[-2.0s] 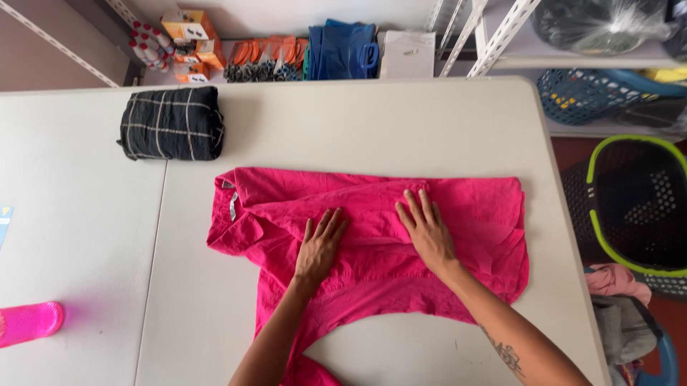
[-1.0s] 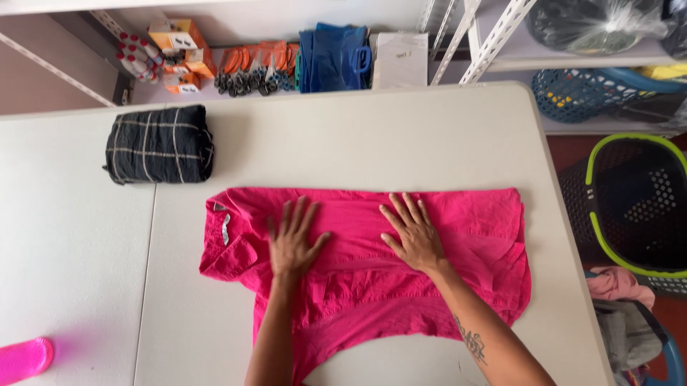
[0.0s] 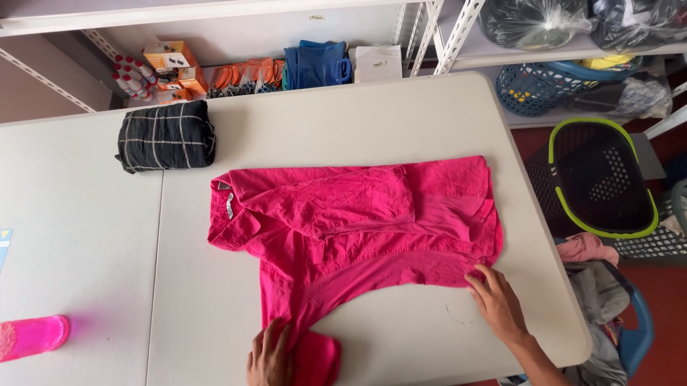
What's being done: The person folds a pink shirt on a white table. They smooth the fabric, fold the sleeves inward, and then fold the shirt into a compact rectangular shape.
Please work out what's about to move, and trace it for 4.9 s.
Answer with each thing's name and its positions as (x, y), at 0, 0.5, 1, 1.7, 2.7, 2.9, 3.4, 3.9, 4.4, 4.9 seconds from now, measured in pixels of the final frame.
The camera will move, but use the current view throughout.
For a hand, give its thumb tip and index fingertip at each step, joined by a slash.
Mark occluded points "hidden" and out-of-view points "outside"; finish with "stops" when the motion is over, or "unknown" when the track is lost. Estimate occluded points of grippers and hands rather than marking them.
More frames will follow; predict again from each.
pink shirt: (352, 227) (355, 244) (358, 243) (365, 217) (362, 213) stops
left hand: (292, 356)/(289, 323) (248, 371)/(257, 336) (216, 377)/(227, 353) (259, 151)/(261, 148) (285, 214)/(283, 213) (336, 253)/(341, 251) (295, 203)/(311, 215) (305, 214)/(309, 214) (293, 200)/(293, 196) (311, 229)/(310, 222)
right hand: (470, 289)/(467, 275) (489, 309)/(475, 298) (497, 291)/(489, 284) (466, 192)/(460, 190) (384, 244)/(384, 231) (365, 266)/(367, 258) (415, 263)/(407, 246) (424, 249)/(429, 243) (434, 207)/(439, 202) (429, 212)/(442, 214)

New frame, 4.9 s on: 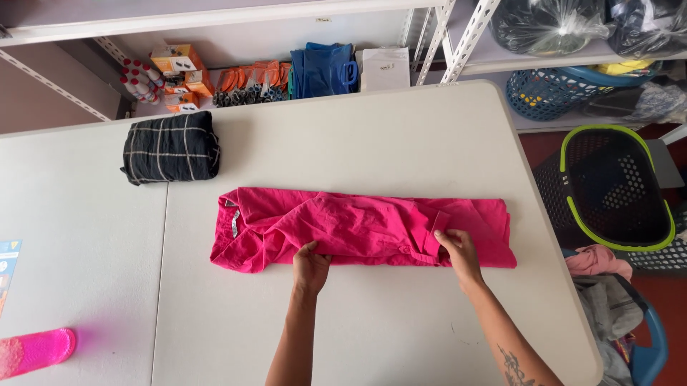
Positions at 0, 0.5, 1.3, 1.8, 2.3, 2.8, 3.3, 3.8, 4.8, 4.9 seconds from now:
left hand: (315, 243)/(315, 235) (303, 239)/(300, 232) (358, 236)/(354, 216) (353, 233)/(345, 210) (355, 226)/(343, 201) (299, 233)/(288, 210) (277, 232)/(261, 210) (285, 208)/(276, 192) (368, 227)/(360, 208) (369, 212)/(364, 203)
right hand: (435, 230)/(449, 230) (443, 241)/(455, 226) (431, 247)/(449, 205) (444, 218)/(460, 204) (396, 231)/(404, 203) (397, 232)/(404, 204) (398, 232)/(404, 204) (398, 231)/(404, 203) (396, 231)/(419, 198) (402, 233)/(423, 201)

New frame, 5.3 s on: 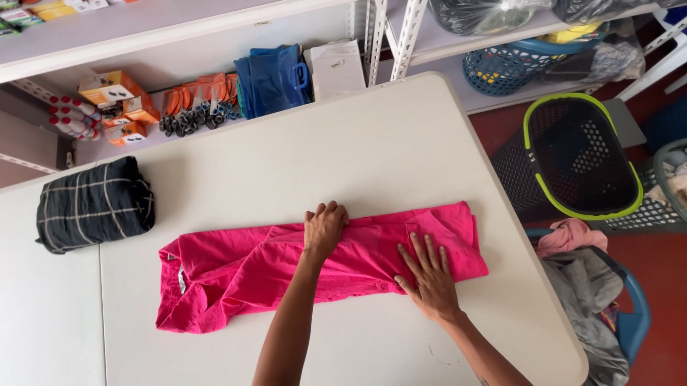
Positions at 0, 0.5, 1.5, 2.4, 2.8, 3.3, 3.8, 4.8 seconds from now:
pink shirt: (325, 265) (324, 264) (305, 274) (298, 272) (300, 281) stops
left hand: (341, 218)/(344, 221) (408, 264)/(396, 234) (335, 249)/(366, 255) (344, 259)/(351, 243) (355, 263)/(346, 236) (354, 265)/(342, 236) (366, 278)/(350, 248) (365, 276)/(349, 243)
right hand: (396, 279)/(400, 244) (467, 249)/(495, 245) (362, 268)/(365, 253) (357, 267)/(346, 243) (367, 261)/(360, 232) (363, 263)/(360, 231) (373, 276)/(369, 242) (383, 278)/(387, 238)

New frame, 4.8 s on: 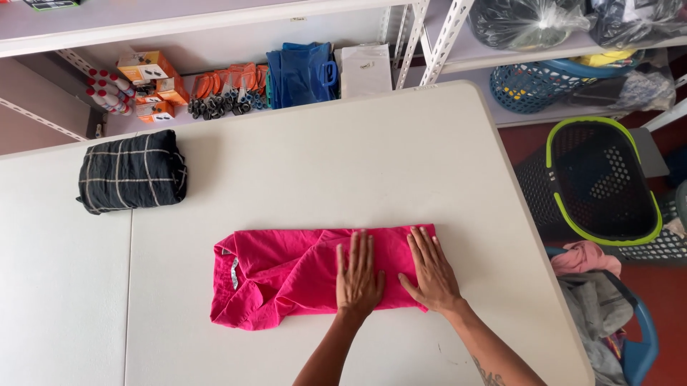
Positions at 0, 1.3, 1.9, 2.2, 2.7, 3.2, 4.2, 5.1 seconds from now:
pink shirt: (324, 273) (329, 275) (386, 290) (371, 294) (340, 297) (326, 302) (337, 291) (350, 297)
left hand: (382, 269)/(371, 235) (376, 290)/(360, 259) (407, 272)/(410, 260) (377, 306)/(381, 286) (344, 282)/(348, 279) (292, 294)/(293, 298) (288, 270)/(282, 263) (312, 283)/(302, 288)
right hand: (400, 273)/(407, 235) (418, 276)/(427, 283) (477, 275)/(493, 268) (437, 278)/(462, 259) (377, 284)/(391, 252) (292, 354)/(296, 322) (362, 334)/(350, 298) (394, 309)/(406, 295)

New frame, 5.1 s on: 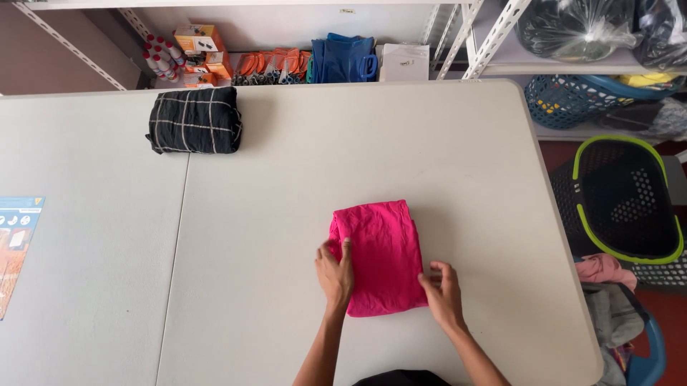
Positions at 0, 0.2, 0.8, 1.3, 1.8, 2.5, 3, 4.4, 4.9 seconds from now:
left hand: (349, 237)/(336, 244) (351, 242)/(347, 246) (350, 224)/(335, 223) (368, 238)/(367, 217) (375, 239)/(354, 215) (375, 240)/(354, 214) (378, 267)/(366, 239) (355, 252)/(339, 247) (346, 247)/(348, 246)
right hand: (420, 274)/(431, 265) (413, 234)/(424, 233) (408, 220)/(420, 220) (392, 231)/(384, 210) (380, 236)/(393, 208) (378, 235)/(392, 208) (384, 267)/(387, 239) (421, 246)/(433, 244) (407, 242)/(412, 241)

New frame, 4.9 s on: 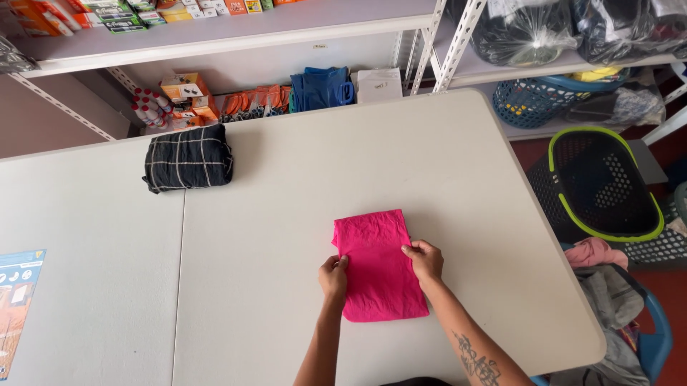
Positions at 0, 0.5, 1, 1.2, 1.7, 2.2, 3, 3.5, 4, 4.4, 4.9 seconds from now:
pink shirt: (378, 266) (385, 275) (397, 290) (397, 295) (395, 312) (394, 319) (389, 316) (386, 321) (389, 317) (392, 320) (394, 314)
left hand: (345, 258)/(347, 257) (358, 280)/(358, 291) (400, 247)/(412, 234) (395, 253)/(395, 251) (378, 266)/(369, 279) (392, 285)/(385, 279) (379, 287)/(364, 282) (348, 312)/(328, 298) (359, 290)/(362, 288) (370, 302)/(367, 316) (336, 310)/(319, 308)
right hand: (402, 246)/(407, 244) (394, 250)/(397, 240) (432, 288)/(446, 286) (432, 287)/(440, 281) (425, 265)/(423, 273) (409, 281)/(412, 283) (402, 282)/(405, 261) (423, 303)/(441, 303) (406, 295)/(417, 317) (402, 312)/(400, 311) (438, 296)/(458, 288)

